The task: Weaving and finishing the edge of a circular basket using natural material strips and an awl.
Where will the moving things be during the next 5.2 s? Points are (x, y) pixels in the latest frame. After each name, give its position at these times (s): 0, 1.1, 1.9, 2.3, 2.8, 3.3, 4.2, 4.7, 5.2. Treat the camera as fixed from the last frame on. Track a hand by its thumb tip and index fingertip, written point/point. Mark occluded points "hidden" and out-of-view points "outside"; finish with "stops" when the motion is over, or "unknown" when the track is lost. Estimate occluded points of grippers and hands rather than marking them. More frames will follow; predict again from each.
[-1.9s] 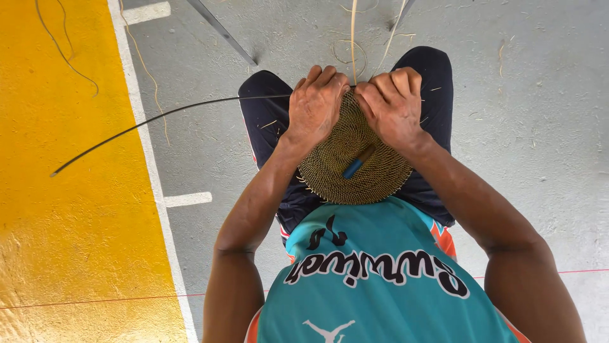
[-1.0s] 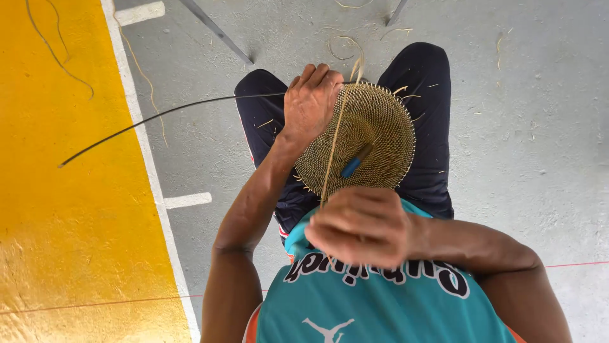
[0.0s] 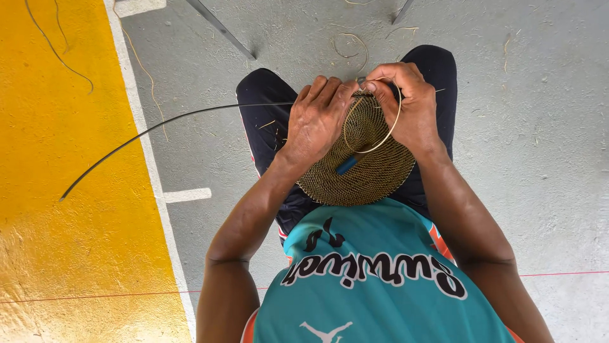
pale tan weaving strip: (383, 142) (381, 110) (361, 102) (338, 104) (368, 111) (371, 106) (364, 97) (373, 98) (368, 85)
long thin black strip: (167, 121) (164, 118) (178, 113) (172, 103) (157, 89) (168, 131) (190, 171) (179, 162) (182, 125)
left hand: (353, 101)/(352, 83) (355, 101)/(348, 93) (354, 96)/(344, 94) (356, 91)/(343, 85) (361, 108)/(343, 87) (359, 109)/(332, 98) (346, 105)/(339, 91) (352, 106)/(327, 101) (364, 98)/(364, 88)
right hand: (367, 84)/(370, 77) (360, 92)/(366, 61) (351, 160)/(353, 158) (362, 156)/(367, 135) (375, 106)/(383, 102) (377, 106)/(383, 103) (378, 106)/(385, 102) (378, 103)/(387, 102) (377, 109)/(385, 97)

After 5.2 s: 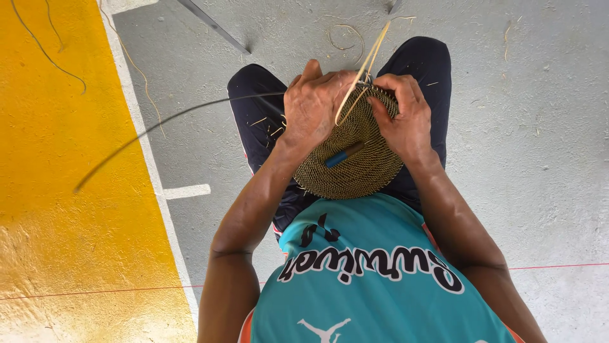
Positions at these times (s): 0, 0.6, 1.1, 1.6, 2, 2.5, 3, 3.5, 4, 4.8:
round woven basket: (349, 142) (354, 141) (351, 141) (351, 139) (352, 139) (359, 135) (358, 137) (354, 135) stops
pale tan weaving strip: (362, 72) (414, 30) (367, 30) (357, 30) (369, 38) (355, 107) (360, 111) (404, 128) (403, 114) (363, 84)
long thin black strip: (173, 117) (165, 83) (170, 82) (175, 79) (181, 77) (183, 83) (188, 85) (182, 75) (173, 70) (178, 70)
left hand: (357, 86)/(358, 76) (354, 87)/(363, 75) (351, 84)/(368, 71) (352, 76)/(363, 63) (356, 78)/(369, 62) (350, 80)/(368, 62) (362, 83)/(366, 52) (367, 81)/(367, 72) (367, 79)/(367, 73) (368, 89)/(374, 62)
right hand: (372, 97)/(379, 84) (380, 69)/(384, 70) (383, 79)/(386, 76) (370, 79)/(370, 76) (368, 101)/(373, 92) (312, 184)/(314, 174) (392, 103)/(396, 91) (381, 95)/(391, 82) (383, 81)/(388, 78) (349, 115)/(344, 109)

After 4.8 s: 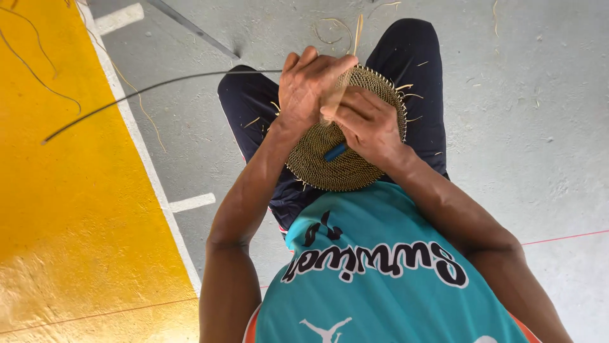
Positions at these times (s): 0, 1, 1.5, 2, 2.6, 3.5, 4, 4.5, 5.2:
round woven basket: (344, 130) (315, 67) (317, 77) (302, 81) (289, 63) (235, 31) (283, 131) (295, 132) (322, 135)
pale tan weaving strip: (343, 81) (250, 25) (241, 29) (156, 104) hidden hidden (310, 47) (363, 80) (395, 57)
long thin black strip: (160, 85) (163, 90) (123, 72) hidden hidden hidden (338, 51) (381, 55) (397, 27)
left hand: (351, 86)/(354, 59) (288, 13)/(293, 6) (288, 21)/(295, 14) unknown
right hand: (332, 114)/(325, 108) (429, 88)/(435, 71) (384, 74)/(386, 58) (353, 93)/(369, 65) (367, 59)/(374, 31) (297, 88)/(293, 64) (332, 230)/(312, 201) (356, 133)/(355, 92) (383, 116)/(374, 81)

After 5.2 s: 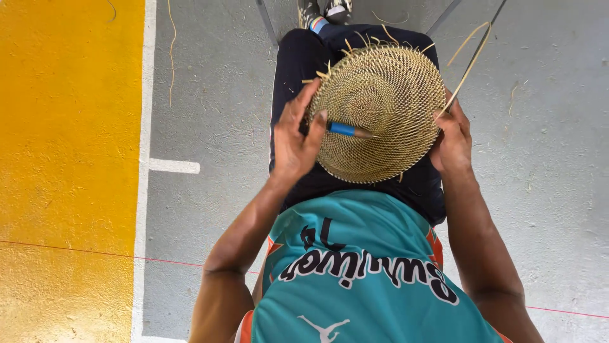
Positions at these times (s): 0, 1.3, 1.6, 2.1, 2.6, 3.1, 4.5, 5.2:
round woven basket: (377, 113) (372, 125) (365, 122) (378, 119) (375, 136) (381, 134) (373, 139) (374, 135)
pale tan weaving strip: (468, 67) (375, 48) (351, 42) (313, 73) (318, 89) (324, 109) (403, 102) (456, 102)
long thin black strip: (483, 40) (409, 37) (374, 26) (195, 30) (195, 40) (195, 65) (203, 73) (207, 69)
left hand: (324, 113)/(311, 83) (301, 96)/(302, 95) (330, 75)/(336, 53) (336, 100)/(323, 76) (381, 82)/(376, 71) (391, 84)/(366, 74) (383, 87)/(375, 79) (381, 83)/(382, 79)
right hand: (436, 118)/(434, 84) (410, 75)/(403, 59) (395, 58)/(390, 40) (410, 71)/(414, 60) (414, 92)/(419, 85) (410, 90)/(419, 89) (450, 48)/(451, 40) (436, 46)/(441, 45)

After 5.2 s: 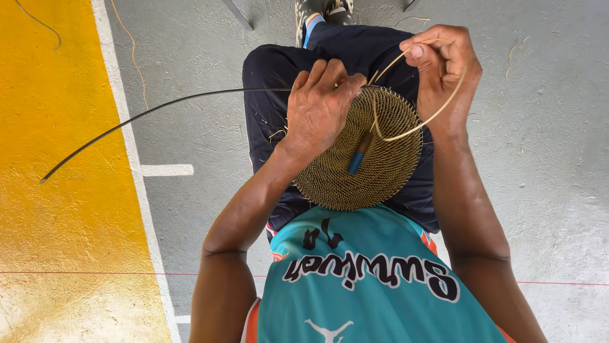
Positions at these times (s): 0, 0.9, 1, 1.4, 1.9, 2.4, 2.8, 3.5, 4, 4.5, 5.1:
pale tan weaving strip: (442, 107) (396, 75) (399, 56) (412, 71) (379, 92) (412, 86) (402, 79) (438, 51) (389, 55) (387, 92) (386, 209)
long thin black strip: (160, 106) (152, 99) (149, 96) (158, 154) (180, 197) (188, 153) (182, 133) (171, 124) (174, 118) (172, 116) (167, 102)
left hand: (358, 88)/(358, 84) (363, 90)/(354, 84) (363, 91)/(350, 82) (354, 106)/(327, 97) (356, 110)/(331, 104) (363, 104)/(358, 97) (366, 101)/(365, 93) (366, 102)/(370, 94) (362, 97)/(377, 88) (359, 97)/(377, 87) (357, 87)/(368, 66)
right hand: (416, 43)/(422, 41) (381, 86)/(379, 84) (383, 94)/(382, 90) (383, 103)/(390, 99) (376, 102)/(388, 103) (390, 104)/(393, 100) (384, 107)/(389, 101) (387, 90)/(393, 89) (386, 102)/(390, 99) (344, 162)/(346, 164) outside/(325, 342)

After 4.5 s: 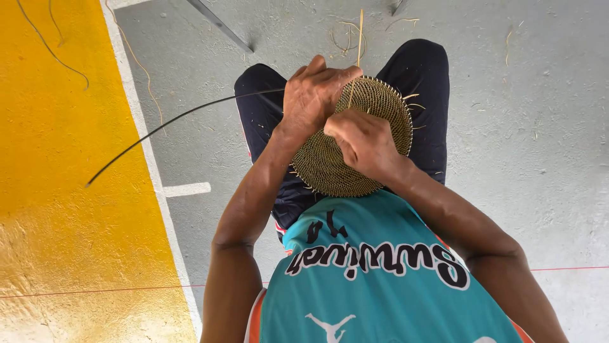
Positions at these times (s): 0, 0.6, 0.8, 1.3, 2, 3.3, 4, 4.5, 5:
pale tan weaving strip: (358, 67) (341, 149) (300, 123) (380, 117) (365, 104) (355, 30) (330, 87) (339, 90) (367, 120)
long thin black strip: (176, 118) (171, 107) (161, 103) (181, 122) (171, 117) (171, 108) (170, 113) (162, 113) (172, 119)
left hand: (342, 81)/(356, 69) (339, 73)/(346, 52) (344, 79)/(339, 71) (343, 89)/(345, 77) (345, 82)/(340, 77) (341, 83)/(352, 70) (332, 75)/(342, 66) (338, 90)/(351, 76) (335, 85)/(337, 63)
right hand: (330, 140)/(330, 140) (301, 279)/(295, 272) (380, 52)/(375, 37) (361, 59)/(366, 56) (353, 75)/(355, 74) (354, 95)/(351, 94) (350, 116)/(346, 120) (338, 54)/(336, 45) (350, 56)/(355, 54)

